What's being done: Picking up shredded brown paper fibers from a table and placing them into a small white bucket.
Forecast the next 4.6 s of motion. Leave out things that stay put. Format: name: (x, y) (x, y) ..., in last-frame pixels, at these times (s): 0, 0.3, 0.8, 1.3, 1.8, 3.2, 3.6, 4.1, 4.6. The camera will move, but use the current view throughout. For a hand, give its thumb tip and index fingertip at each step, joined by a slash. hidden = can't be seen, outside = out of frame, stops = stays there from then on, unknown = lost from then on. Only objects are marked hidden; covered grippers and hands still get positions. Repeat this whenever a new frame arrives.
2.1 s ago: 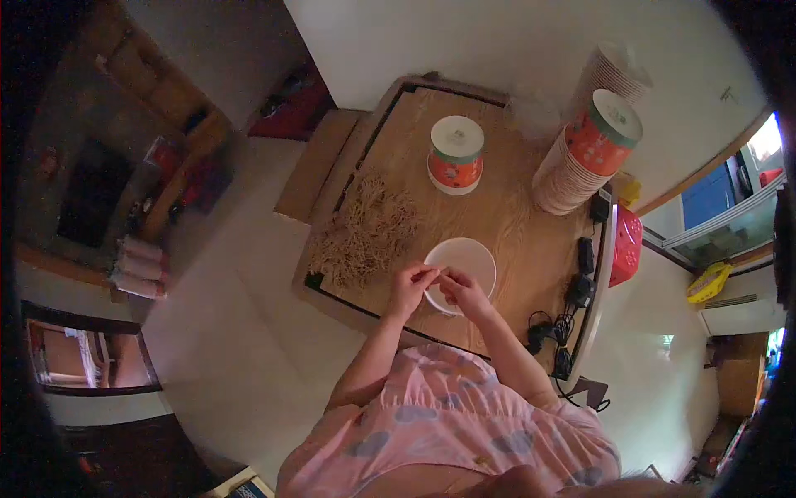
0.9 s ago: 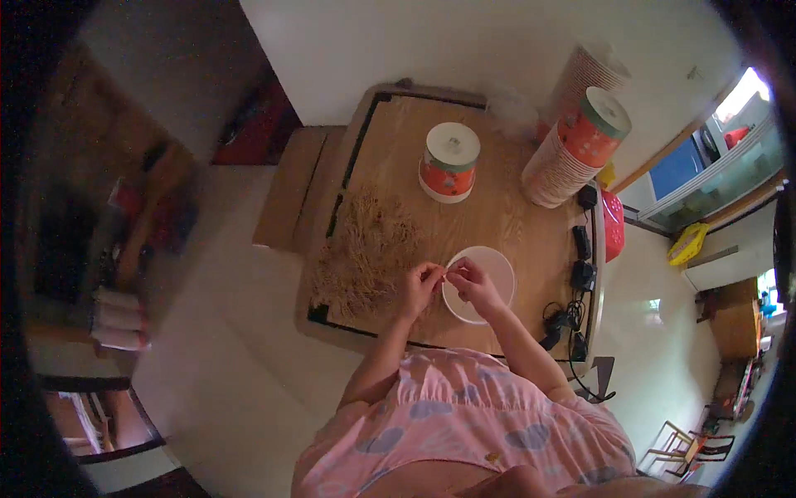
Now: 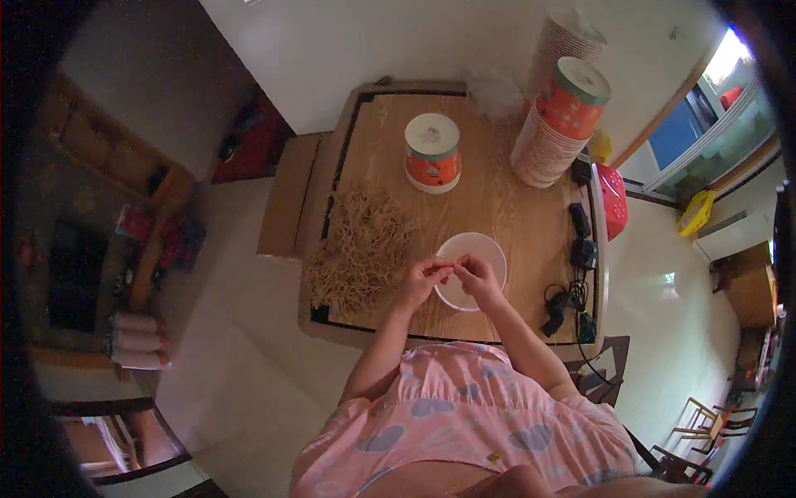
orange paper bucket with white interior: (470, 271) (470, 271) (470, 271) (474, 286) (473, 288) (479, 285) (483, 302) (479, 310) (483, 311)
short brown paper string: (454, 264) (449, 262) (449, 251) (447, 270) (446, 267) hidden hidden (461, 266) (469, 255)
left hand: (449, 267)/(452, 266) (447, 261)/(445, 264) (444, 244)/(440, 239) (441, 272)/(440, 260) (435, 264)/(438, 258) (434, 277)/(440, 276) (445, 267)/(447, 266) (466, 271)/(468, 267) (466, 272)/(466, 274)
right hand: (456, 267)/(455, 270) (454, 265)/(455, 266) (455, 258)/(457, 260) (453, 270)/(455, 269) (452, 272)/(453, 270) (419, 302)/(413, 287) (451, 270)/(456, 266) (463, 261)/(465, 261) (465, 238)/(471, 243)

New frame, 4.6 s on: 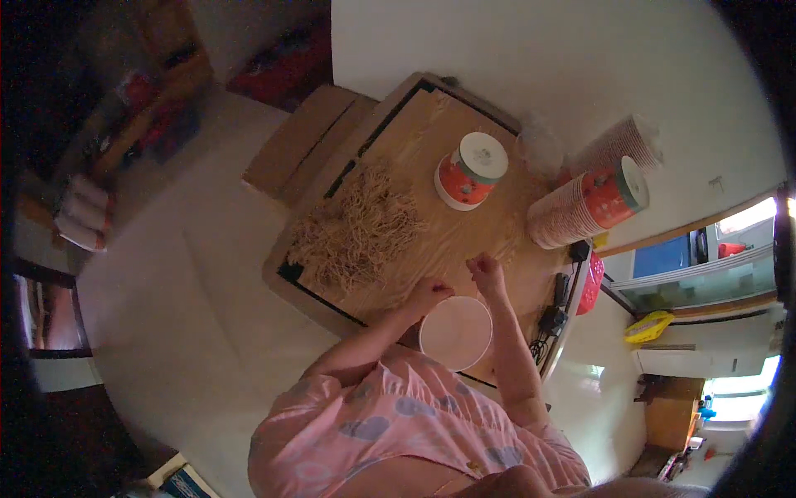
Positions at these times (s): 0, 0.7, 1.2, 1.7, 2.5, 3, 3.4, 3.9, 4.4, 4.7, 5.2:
short brown paper string: (461, 278) (453, 286) (451, 280) (453, 286) stops
left hand: (452, 292)/(451, 294) (449, 292)/(446, 291) (448, 293)/(445, 293) (451, 294)/(445, 293) (444, 295)/(446, 290) (445, 284)/(447, 286) (444, 281)/(445, 282) (447, 278)/(447, 284) (442, 278)/(444, 282) stops
right hand: (464, 262)/(467, 268) (455, 281)/(460, 285) (460, 275)/(460, 278) (459, 285)/(459, 281) (453, 284)/(455, 283) (454, 285)/(455, 284) (457, 284)/(459, 283) (458, 285)/(457, 284) (456, 292)/(453, 284) (458, 295)/(453, 282) (451, 285)/(450, 284)

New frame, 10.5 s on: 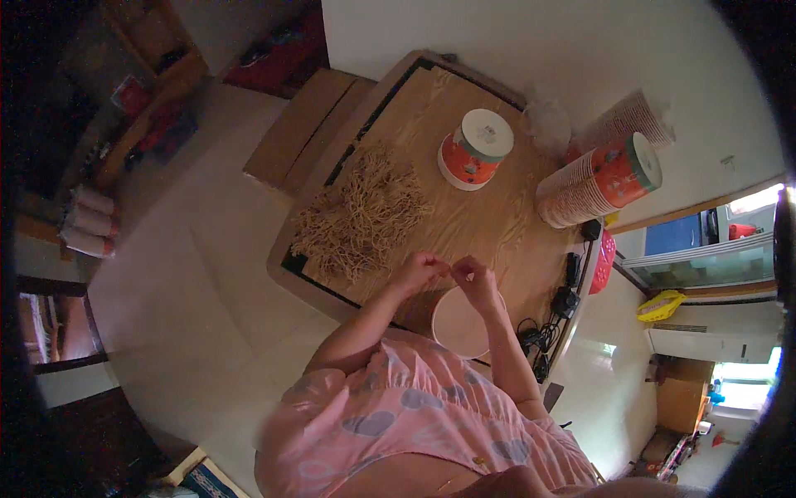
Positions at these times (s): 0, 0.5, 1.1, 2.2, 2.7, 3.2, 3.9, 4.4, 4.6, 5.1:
left hand: (446, 268)/(448, 270) (449, 269)/(451, 265) (445, 263)/(444, 262) (452, 253)/(448, 250) (450, 251)/(448, 250) (436, 252)/(437, 249) (456, 254)/(455, 255) (458, 256)/(454, 258) (455, 267)/(452, 268) (455, 282)/(453, 276)
right hand: (456, 272)/(459, 268) (458, 270)/(460, 267) (456, 271)/(459, 268) (459, 258)/(458, 260) (461, 260)/(460, 261) (466, 274)/(466, 278) (470, 266)/(466, 273) (468, 280)/(468, 275) (465, 288)/(463, 280) (466, 278)/(465, 283)

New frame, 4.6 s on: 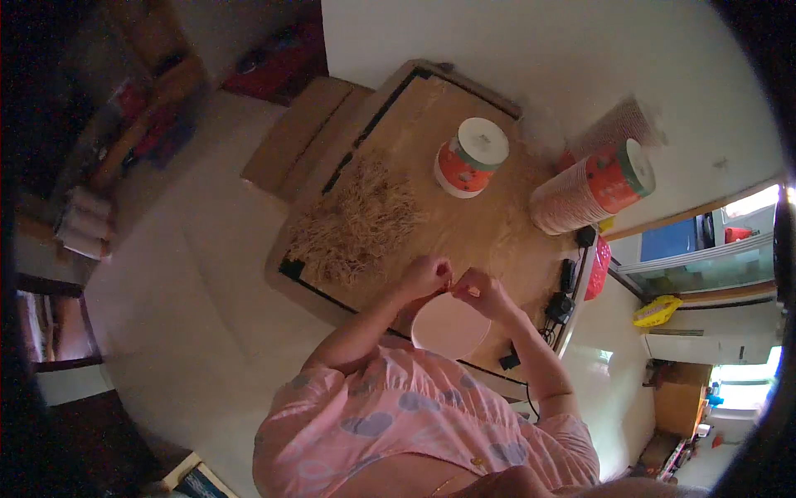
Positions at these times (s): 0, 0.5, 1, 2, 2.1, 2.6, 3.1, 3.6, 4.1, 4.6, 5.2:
orange paper bucket with white interior: (450, 324) (451, 328) (455, 328) (432, 300) (431, 302) (431, 304) (428, 299) (433, 299) (441, 307) stops
left hand: (450, 273)/(447, 273) (451, 287)/(448, 281) (454, 286)/(451, 282) (443, 311)/(449, 301) (442, 309)/(444, 301) (444, 310)/(445, 304) (453, 299)/(448, 293) (449, 285)/(445, 282) (444, 293)/(452, 284) (441, 300)/(443, 295) (443, 290)/(441, 285)
right hand: (460, 292)/(458, 285) (461, 283)/(459, 288) (462, 293)/(466, 296) (452, 316)/(452, 314) (453, 317)/(453, 315) (446, 325)/(443, 320) (446, 315)/(441, 313) (449, 309)/(451, 307) (461, 311)/(463, 305) stops

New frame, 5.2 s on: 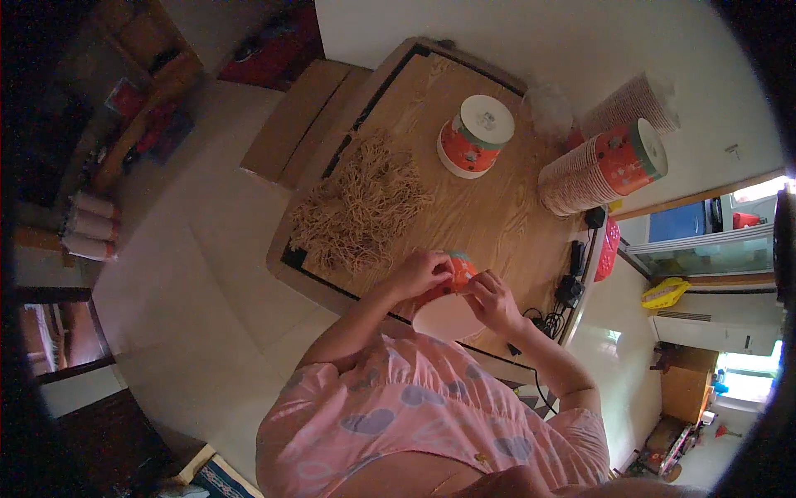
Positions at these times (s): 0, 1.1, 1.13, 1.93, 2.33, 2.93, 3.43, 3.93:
orange paper bucket with white interior: (449, 298) (446, 298) (446, 299) (470, 241) (455, 253) (455, 253) (455, 253) (464, 271)
short brown paper string: hidden hidden hidden (430, 249) (469, 263) (463, 290) (483, 280) (457, 261)
left hand: (450, 276)/(448, 270) (451, 271)/(447, 268) (451, 271)/(447, 268) (427, 255)/(427, 253) (453, 275)/(453, 270) (450, 315)/(452, 311) (436, 309)/(441, 295) (429, 258)/(433, 241)
right hand: (469, 299)/(467, 291) (468, 296)/(465, 285) (468, 295)/(465, 284) (498, 258)/(504, 257) (486, 262)/(483, 262) (474, 258)/(468, 258) (492, 249)/(491, 251) (458, 258)/(457, 263)

